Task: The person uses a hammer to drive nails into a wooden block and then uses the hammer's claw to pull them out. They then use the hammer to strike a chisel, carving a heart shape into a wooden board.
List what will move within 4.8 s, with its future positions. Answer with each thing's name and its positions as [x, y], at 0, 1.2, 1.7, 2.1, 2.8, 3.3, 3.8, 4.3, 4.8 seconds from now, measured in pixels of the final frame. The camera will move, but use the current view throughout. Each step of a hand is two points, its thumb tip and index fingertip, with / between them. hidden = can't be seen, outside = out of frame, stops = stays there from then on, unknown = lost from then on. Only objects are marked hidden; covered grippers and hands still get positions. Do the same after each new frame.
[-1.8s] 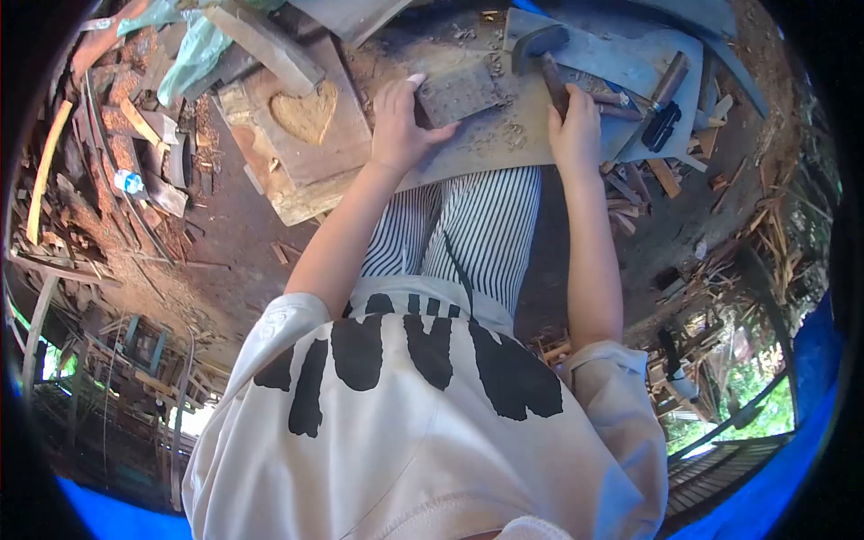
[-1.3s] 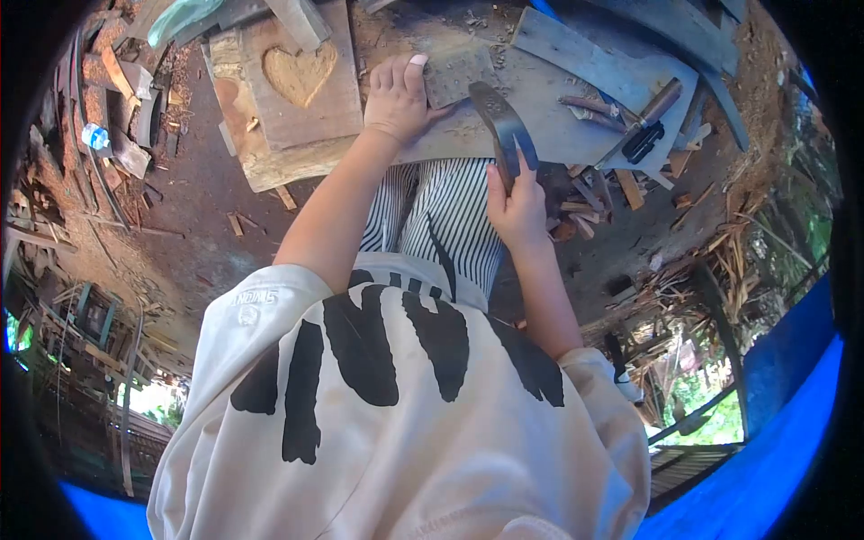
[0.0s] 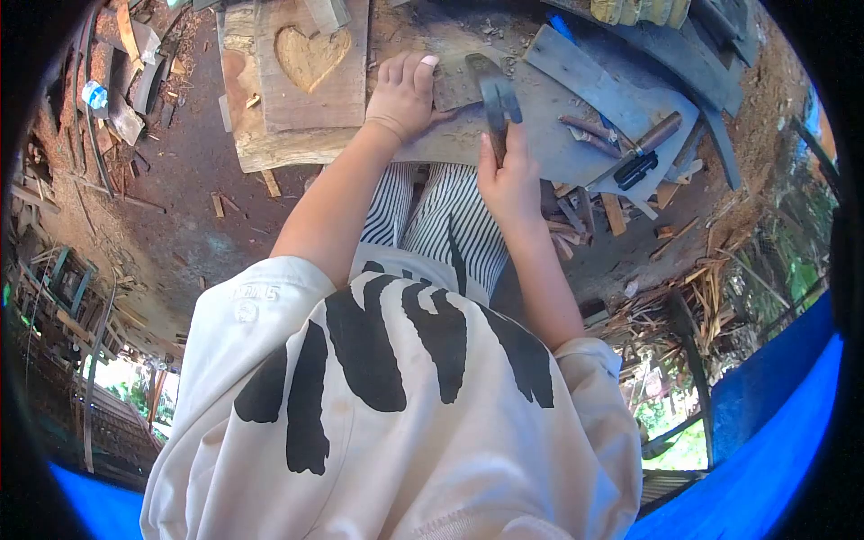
claw hammer with wooden handle: [501, 148] [486, 180] [506, 189] [503, 179] [518, 158] [517, 136] [522, 157] [516, 142] [504, 134]
right hand: [482, 141]/[501, 123] [471, 173]/[482, 159] [489, 181]/[500, 163] [489, 175]/[501, 156] [503, 154]/[520, 140] [503, 132]/[523, 115] [511, 161]/[527, 134] [500, 144]/[518, 123] [492, 140]/[505, 129]

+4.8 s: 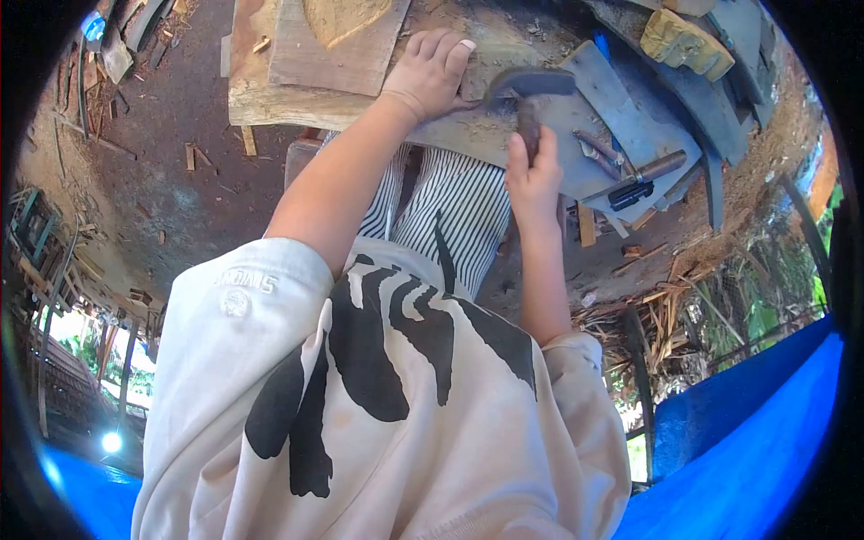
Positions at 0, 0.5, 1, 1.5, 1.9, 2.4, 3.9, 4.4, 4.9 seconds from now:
claw hammer with wooden handle: [531, 138] [525, 132] [510, 145] [507, 165] [581, 196] [625, 170] [661, 222] [597, 203] [615, 156]
small wooden block with nails: [493, 65] [494, 65] [495, 66] [499, 71] [499, 72] [499, 73] [511, 70] stops
right hand: [515, 140]/[527, 132] [509, 132]/[521, 129] [494, 145]/[508, 143] [495, 173]/[512, 160] [584, 200]/[585, 173] [629, 143]/[629, 140] [698, 242]/[682, 229] [654, 114]/[655, 145] [708, 220]/[694, 227]

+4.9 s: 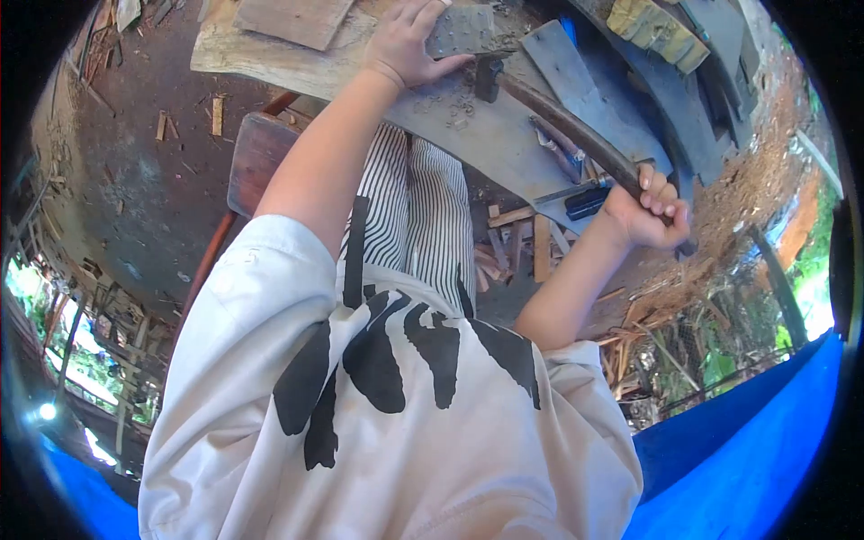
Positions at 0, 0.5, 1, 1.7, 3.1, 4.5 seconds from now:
claw hammer with wooden handle: [574, 132] [570, 151] [556, 119] [548, 104] outside outside
right hand: [685, 207]/[668, 217] [680, 277]/[666, 275] [659, 195]/[638, 210] [733, 163]/[702, 183] unknown

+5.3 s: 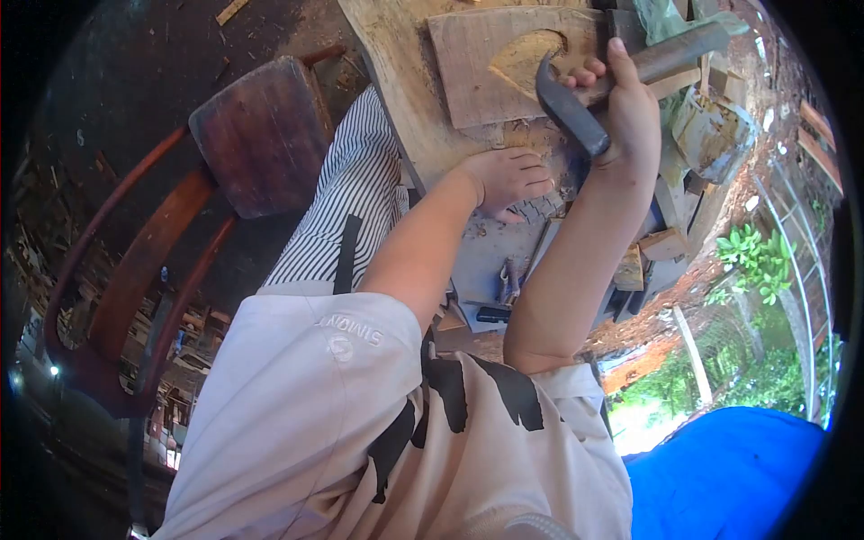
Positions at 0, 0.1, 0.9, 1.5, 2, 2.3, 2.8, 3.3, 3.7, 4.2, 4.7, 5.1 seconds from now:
claw hammer with wooden handle: [635, 73] [635, 71] [678, 278] [613, 268] [599, 330] [629, 327] [652, 149] [657, 121] [620, 122] [664, 231] [632, 240] [615, 280]
right hand: [611, 41]/[605, 59] [612, 42]/[607, 58] [654, 255]/[671, 245] [603, 235]/[593, 243] [616, 333]/[601, 331] [647, 326]/[634, 328] [672, 119]/[658, 123] [646, 90]/[663, 100] [564, 86]/[607, 99] [665, 204]/[653, 205] [603, 213]/[593, 225] [616, 252]/[602, 255]

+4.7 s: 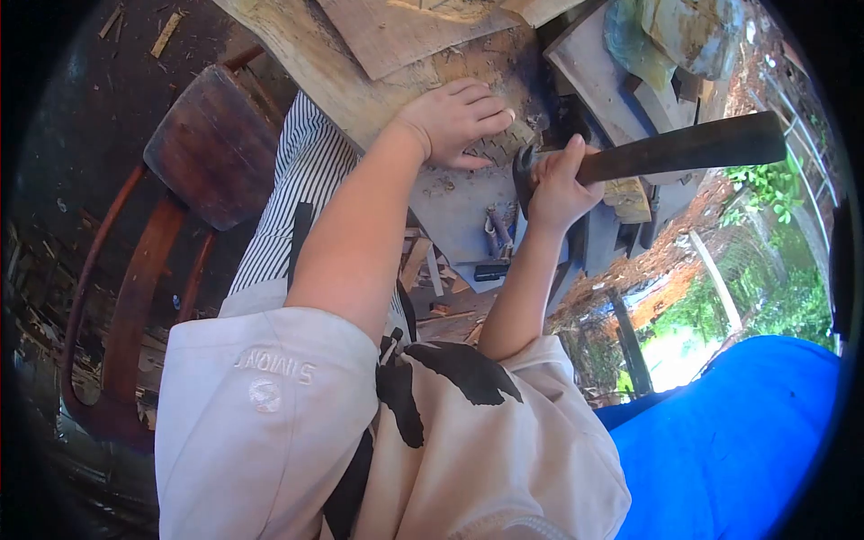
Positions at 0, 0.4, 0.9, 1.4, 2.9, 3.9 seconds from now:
claw hammer with wooden handle: [621, 162] [610, 216] [623, 180] [616, 194] [591, 231] [609, 240]
right hand: [576, 135]/[568, 152] [605, 181]/[589, 187] [605, 153]/[603, 168] [605, 160]/[598, 168] [557, 190]/[557, 197] [571, 194]/[575, 200]

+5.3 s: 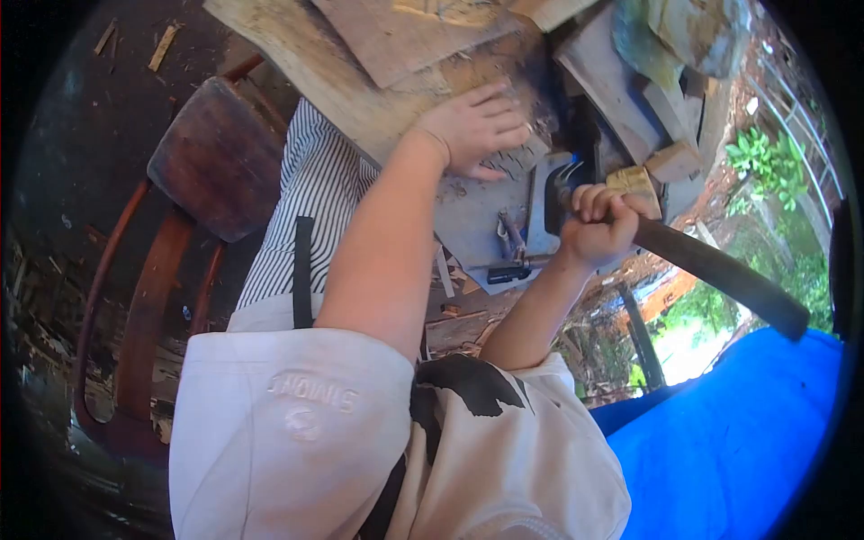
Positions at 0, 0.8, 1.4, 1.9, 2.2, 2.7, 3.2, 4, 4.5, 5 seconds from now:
claw hammer with wooden handle: [648, 234] [618, 136] [622, 209] [623, 212] [521, 259] [587, 268] [626, 187] [639, 201] [604, 207] [618, 249]
small wooden block with nails: [517, 151] [514, 156] [517, 151] [515, 152] [520, 153] [521, 153] [515, 154] [516, 153] [508, 147] [501, 163]
left hand: [502, 172]/[521, 131] [503, 172]/[529, 129] [504, 172]/[527, 125] [503, 170]/[526, 123] [501, 168]/[528, 122] [504, 169]/[529, 123] [503, 172]/[530, 124] [505, 169]/[530, 122] [502, 191]/[510, 101] [525, 126]/[520, 147]
right hand: [615, 201]/[620, 204] [587, 135]/[585, 138] [599, 188]/[601, 191] [588, 202]/[592, 200] [502, 216]/[523, 204] [549, 228]/[558, 234] [579, 185]/[582, 181] [597, 182]/[604, 184] [592, 207]/[590, 209] [590, 240]/[597, 234]

